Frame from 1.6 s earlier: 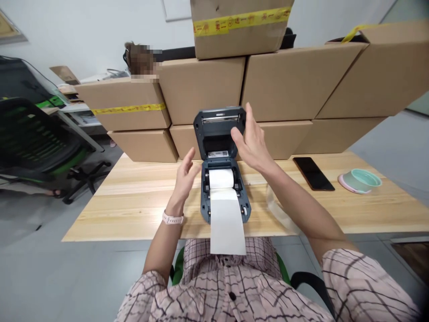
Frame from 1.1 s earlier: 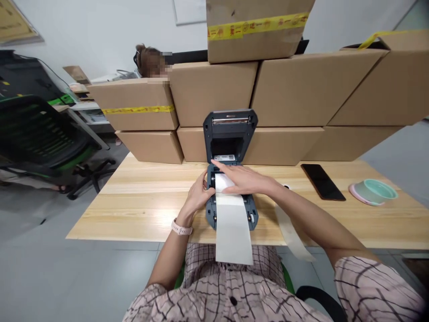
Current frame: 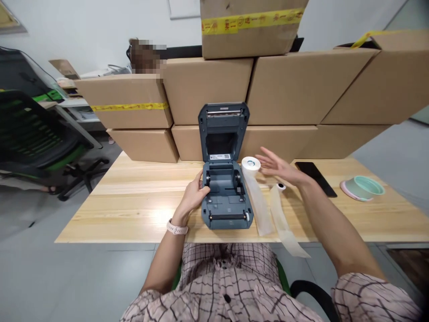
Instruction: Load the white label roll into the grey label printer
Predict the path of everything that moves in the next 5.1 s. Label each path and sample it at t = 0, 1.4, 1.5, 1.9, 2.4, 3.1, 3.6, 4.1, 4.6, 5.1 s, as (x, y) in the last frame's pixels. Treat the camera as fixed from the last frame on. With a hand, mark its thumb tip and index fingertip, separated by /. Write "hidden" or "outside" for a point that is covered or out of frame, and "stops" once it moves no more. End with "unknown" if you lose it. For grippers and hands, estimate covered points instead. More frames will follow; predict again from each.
grey label printer: (225, 170) (225, 170) (225, 170) (225, 170) (225, 170) (225, 170) (227, 190) (226, 190) (226, 190) (227, 184)
small white label roll with black core: (280, 189) (219, 187) (220, 188) (222, 187) stops
left hand: (208, 190)/(208, 169) (210, 189)/(208, 170) (211, 188)/(208, 170) (214, 187)/(209, 170) (215, 186)/(209, 170) (222, 208)/(203, 182) (202, 208)/(187, 188) (218, 203)/(195, 180) (200, 216)/(191, 193) (213, 182)/(206, 169)
right hand: (263, 173)/(259, 150) (232, 216)/(223, 209) (231, 219)/(222, 210) (225, 223)/(220, 213) (230, 224)/(222, 216) (267, 127)/(260, 116) (253, 193)/(232, 177) (244, 209)/(230, 195) (230, 219)/(224, 202) (246, 169)/(256, 129)

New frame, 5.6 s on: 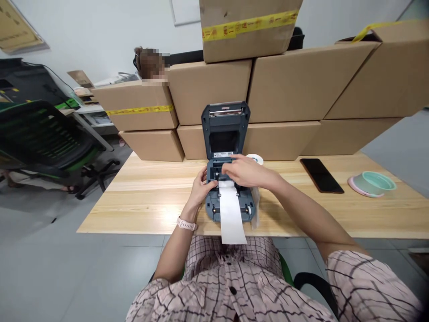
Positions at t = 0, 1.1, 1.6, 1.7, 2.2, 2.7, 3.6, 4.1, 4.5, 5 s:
grey label printer: (227, 165) (227, 165) (227, 165) (227, 165) (227, 165) (227, 165) (227, 165) (230, 183) stops
large white label roll: (254, 161) (254, 161) (251, 163) (252, 160) (227, 179) stops
small white label roll with black core: (226, 183) (277, 184) stops
left hand: (219, 181)/(212, 165) (214, 183)/(209, 163) (211, 186)/(209, 161) (212, 186)/(209, 161) (212, 185)/(206, 162) (213, 182)/(207, 163) (227, 205)/(202, 181) (203, 194)/(191, 178) (218, 195)/(198, 176) (207, 221)/(206, 231)
right hand: (227, 170)/(222, 173) (278, 191)/(272, 185) (251, 176)/(241, 163) (252, 171)/(243, 161) (230, 191)/(224, 175) (225, 202)/(217, 187) (265, 105)/(257, 94) (256, 200)/(237, 176) (247, 213)/(237, 188) (245, 210)/(238, 191)

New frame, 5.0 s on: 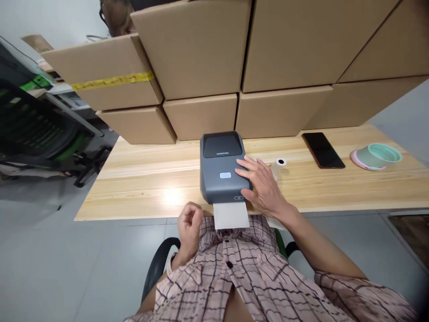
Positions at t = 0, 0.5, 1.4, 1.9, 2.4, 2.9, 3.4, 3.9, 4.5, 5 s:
grey label printer: (224, 167) (224, 167) (224, 168) (223, 148) (223, 144) stops
large white label roll: (222, 159) (222, 159) (222, 159) (222, 159) (221, 158) (232, 146) (256, 142) stops
small white label roll with black core: (280, 165) (280, 165) (280, 165) (280, 165) (280, 165) (280, 165) (280, 165) (287, 168) (221, 166) (222, 166)
left hand: (202, 205)/(202, 214) (225, 211)/(219, 223) (196, 193)/(197, 172) (210, 157)/(200, 131) (208, 166)/(201, 142) stops
right hand: (241, 193)/(234, 172) (229, 192)/(223, 178) (260, 190)/(250, 163) (231, 106)/(255, 63) (217, 165)/(204, 137) (238, 161)/(219, 119) (253, 148)/(258, 120) (291, 176)/(276, 169) (219, 168)/(211, 160) (239, 225)/(219, 189)

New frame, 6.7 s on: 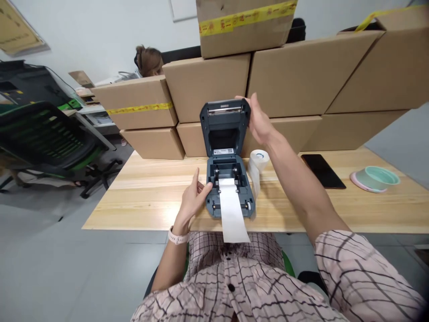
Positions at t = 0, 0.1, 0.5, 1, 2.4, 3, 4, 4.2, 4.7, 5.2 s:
grey label printer: (227, 162) (228, 166) (228, 181) (229, 182) (227, 161) stops
large white label roll: (259, 161) (259, 161) (259, 161) (259, 161) (259, 161) (259, 161) (259, 161) (259, 161) (251, 151) (228, 176)
small white label roll with black core: (227, 182) (227, 182) (227, 182) (227, 182) (227, 182) (226, 182) (281, 178) stops
left hand: (209, 181)/(196, 167) (198, 177)/(187, 165) (221, 188)/(201, 169) (209, 209)/(202, 201) (223, 179)/(209, 155) (219, 181)/(208, 155) (214, 181)/(209, 154) (214, 182)/(208, 154) (214, 182)/(207, 155) (213, 183)/(210, 157)
right hand: (256, 92)/(232, 98) (265, 111)/(234, 114) (246, 195)/(233, 183) (244, 198)/(232, 188) (232, 131)/(250, 104) (224, 179)/(210, 170) (279, 182)/(269, 164) (273, 171)/(265, 150) (250, 164)/(240, 151) (224, 190)/(221, 173)

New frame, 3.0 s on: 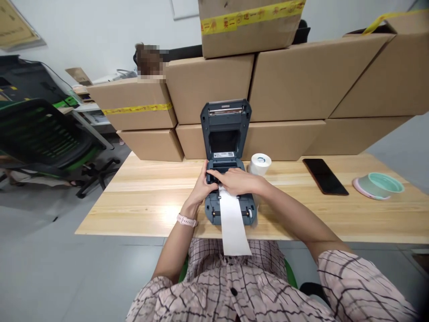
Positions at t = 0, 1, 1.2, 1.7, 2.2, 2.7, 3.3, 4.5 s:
grey label printer: (228, 165) (228, 165) (228, 165) (228, 165) (228, 165) (228, 165) (228, 165) (228, 187)
large white label roll: (260, 165) (260, 165) (260, 165) (253, 156) (227, 181) (226, 180) (226, 180) hidden
small white label roll with black core: (227, 187) (283, 184) stops
left hand: (218, 186)/(207, 158) (214, 186)/(208, 157) (214, 186)/(208, 157) (213, 187)/(207, 158) (213, 188)/(210, 161) (212, 188)/(212, 161) (217, 184)/(213, 161) (206, 206)/(188, 183)
right hand: (224, 184)/(209, 174) (281, 188)/(271, 169) (275, 176)/(266, 154) (252, 170)/(241, 155) (224, 196)/(221, 177) (221, 194)/(215, 179) (231, 234)/(220, 202) (255, 216)/(236, 187)

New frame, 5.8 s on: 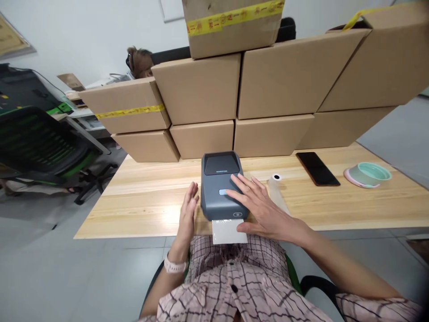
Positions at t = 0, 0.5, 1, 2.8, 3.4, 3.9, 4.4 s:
grey label printer: (224, 185) (224, 185) (223, 185) (222, 163) stops
large white label roll: (220, 177) (220, 177) (220, 177) (220, 177) (248, 153) (254, 160) (254, 160)
left hand: (194, 194)/(194, 181) (202, 173)/(206, 167) (201, 209)/(197, 192) unknown
right hand: (232, 228)/(223, 191) (231, 220)/(222, 194) (231, 210)/(227, 192) (216, 147)/(211, 118) (251, 167)/(235, 126) (266, 167)/(264, 144) (272, 188)/(257, 184)

